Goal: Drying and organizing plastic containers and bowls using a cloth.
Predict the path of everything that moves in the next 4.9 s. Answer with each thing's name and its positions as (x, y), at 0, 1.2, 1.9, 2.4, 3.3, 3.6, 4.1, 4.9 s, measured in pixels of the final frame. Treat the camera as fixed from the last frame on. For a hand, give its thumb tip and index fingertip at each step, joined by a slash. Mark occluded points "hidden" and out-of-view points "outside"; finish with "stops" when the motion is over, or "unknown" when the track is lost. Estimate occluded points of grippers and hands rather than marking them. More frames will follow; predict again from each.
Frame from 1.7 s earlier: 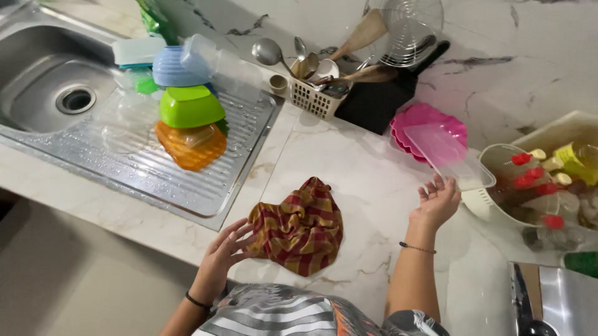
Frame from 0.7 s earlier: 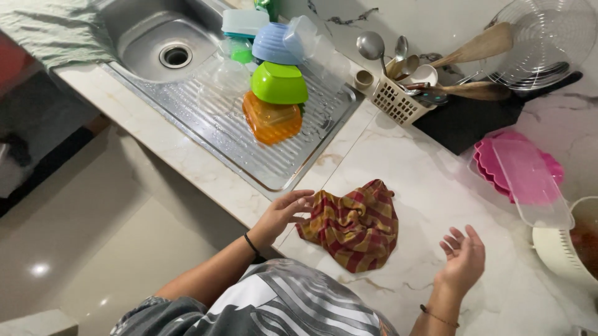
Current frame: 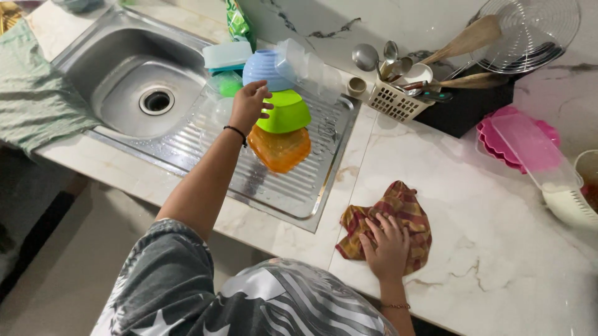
red and yellow checked cloth: (388, 229) (388, 229) (388, 229) (388, 229) (388, 229) (388, 229) (392, 240) (378, 236)
clear three-compartment plastic container: (308, 70) (315, 72) (323, 71) (318, 79) (323, 214) (312, 209) (308, 206) (320, 223)
left hand: (265, 89)/(267, 82) (279, 66)/(283, 74) (304, 69)/(302, 71) (286, 78)/(291, 76) (273, 194)/(284, 169) (269, 195)/(278, 181) (275, 189)/(283, 177) (300, 203)/(307, 198)
right hand: (361, 235)/(368, 220) (363, 238)/(369, 225) (360, 239)/(367, 227) (360, 240)/(367, 227) (367, 228)/(367, 212) (376, 227)/(379, 206) (447, 244)/(441, 245) (327, 240)/(343, 239)

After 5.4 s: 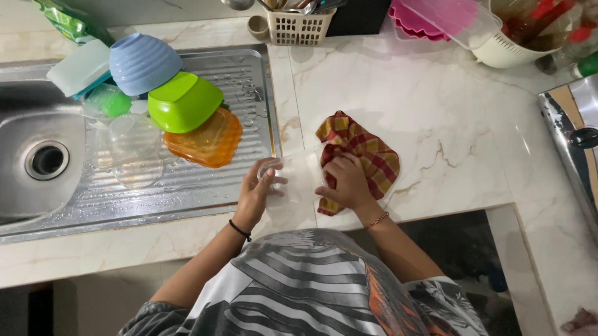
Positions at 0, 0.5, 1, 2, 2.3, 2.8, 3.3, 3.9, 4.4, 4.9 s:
red and yellow checked cloth: (360, 159) (351, 158) (351, 160) (347, 172) (349, 172) (347, 175) (352, 168) (351, 173) (353, 172) (352, 165)
clear three-compartment plastic container: (301, 177) (300, 179) (298, 180) (309, 173) (312, 168) (308, 175) (316, 178) (329, 178) (328, 171) (311, 177)
left hand: (272, 169)/(277, 161) (283, 171)/(286, 162) (283, 171)/(286, 163) (275, 163)/(295, 159) (277, 164)/(295, 162) (276, 162)/(295, 162) (289, 170)/(298, 162) (317, 209)/(318, 183) (298, 184)/(305, 169) (293, 173)/(298, 161)
right hand: (314, 190)/(328, 176) (305, 209)/(304, 160) (296, 218)/(302, 167) (284, 232)/(283, 174) (288, 224)/(301, 199) (282, 227)/(287, 176) (371, 166)/(347, 163) (357, 148)/(356, 147) (375, 140)/(370, 140) (313, 189)/(322, 160)

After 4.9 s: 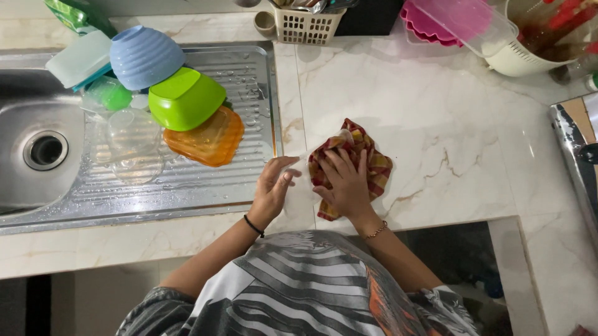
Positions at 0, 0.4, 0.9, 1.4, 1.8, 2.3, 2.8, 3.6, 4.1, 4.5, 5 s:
red and yellow checked cloth: (352, 166) (357, 169) (355, 166) (359, 169) (360, 165) (404, 140) (400, 141) (395, 139) (402, 144) (389, 142) (387, 139)
clear three-compartment plastic container: (310, 177) (319, 175) (316, 171) (314, 172) (317, 168) (341, 154) (358, 161) (355, 168) (357, 167) (345, 173) (346, 174)
left hand: (292, 172)/(297, 160) (287, 171)/(294, 160) (283, 166)/(293, 160) (278, 161)/(290, 156) (294, 176)/(285, 147) (292, 164)/(296, 165) (319, 162)/(308, 156) (321, 165)/(316, 160) (323, 164)/(320, 161) (324, 165)/(324, 164) (324, 165)/(324, 165)
right hand: (312, 189)/(322, 160) (345, 175)/(348, 184) (311, 206)/(321, 188) (323, 191)/(339, 153) (352, 183)/(347, 162) (458, 98)/(435, 100) (389, 149)/(390, 111) (380, 177)/(387, 154) (398, 161)/(368, 136) (360, 193)/(360, 170) (361, 179)/(345, 150)

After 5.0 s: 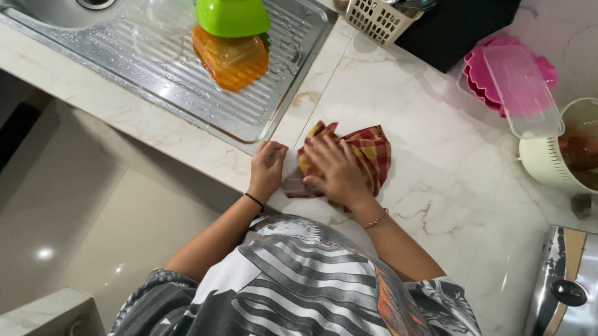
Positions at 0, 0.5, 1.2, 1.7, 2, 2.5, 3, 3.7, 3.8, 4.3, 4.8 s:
red and yellow checked cloth: (348, 161) (345, 164) (344, 162) (341, 163) (340, 161) (342, 162) (341, 162) (354, 158) (354, 159) (376, 159) (357, 157)
clear three-compartment plastic container: (297, 170) (301, 172) (296, 174) (287, 172) (288, 176) (300, 175) (299, 174) (310, 170) (309, 170) (323, 173) (321, 167)
left hand: (284, 150)/(284, 150) (280, 145)/(285, 149) (271, 144)/(283, 148) (266, 147)/(274, 130) (265, 148)/(274, 130) (289, 155)/(281, 139) (289, 154)/(286, 143) (290, 151)/(287, 140) (290, 151)/(288, 141) (300, 180)/(295, 156) (311, 182)/(311, 155)
right hand: (304, 180)/(307, 147) (320, 176)/(317, 158) (313, 174)/(308, 168) (302, 191)/(297, 188) (288, 179)/(281, 156) (324, 172)/(309, 170) (316, 193)/(323, 181) (324, 170)/(337, 149) (324, 170)/(338, 153) (427, 143)/(401, 141) (334, 165)/(338, 153)

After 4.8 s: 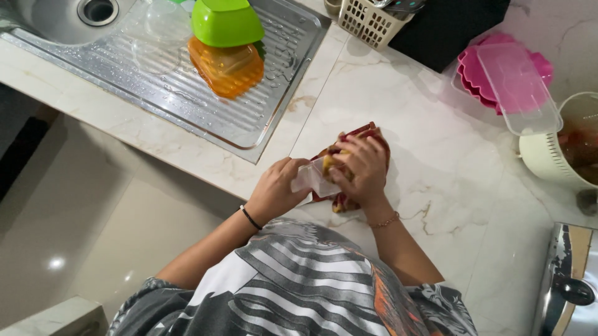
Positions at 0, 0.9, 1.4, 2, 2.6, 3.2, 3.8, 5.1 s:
red and yellow checked cloth: (353, 164) (355, 180) (359, 184) (351, 171) (348, 168) (344, 172) (349, 169) (333, 171)
clear three-compartment plastic container: (318, 175) (324, 168) (339, 161) (309, 155) (291, 142) (292, 142) (300, 163) (286, 158)
left hand: (309, 190)/(307, 164) (300, 186)/(295, 158) (319, 188)/(311, 143) (309, 154)/(289, 129) (286, 144)/(269, 127) (257, 144)/(252, 105) (278, 168)/(281, 119) (258, 166)/(254, 120)
right hand: (330, 173)/(335, 161) (369, 162)/(373, 146) (380, 160)/(378, 146) (338, 165)/(334, 157) (317, 186)/(335, 152) (322, 190)/(329, 179) (354, 166)/(362, 152) (345, 197)/(333, 189)

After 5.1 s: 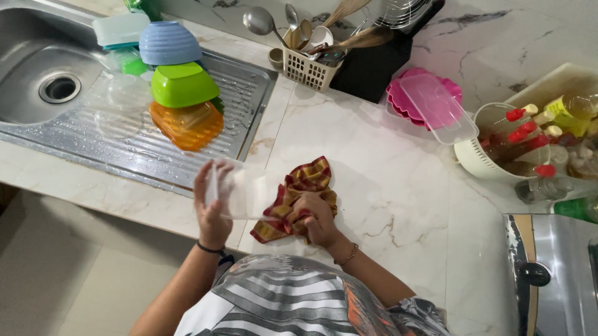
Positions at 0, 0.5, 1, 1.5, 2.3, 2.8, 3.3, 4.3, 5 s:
clear three-compartment plastic container: (245, 192) (269, 192) (297, 205) (295, 211) (297, 211) (301, 206) (385, 165) (392, 149) (392, 149)
clear rectangular plastic lid: (437, 108) (437, 108) (438, 105) (408, 111) (293, 208) (300, 202) (385, 160) (391, 144) (391, 144)
left hand: (217, 204)/(210, 162) (208, 194)/(211, 159) (241, 188)/(253, 172) (240, 186)/(253, 173) (246, 184)/(255, 176) (253, 192)/(257, 171) (251, 188)/(258, 171) (244, 196)/(250, 186) (185, 186)/(193, 176)
right hand: (308, 219)/(299, 215) (444, 163)/(445, 161) (458, 141)/(454, 140) (419, 177)/(423, 179) (347, 219)/(346, 218) (349, 217)/(345, 190) (418, 178)/(420, 167) (420, 173)/(430, 165) (261, 192)/(265, 176)

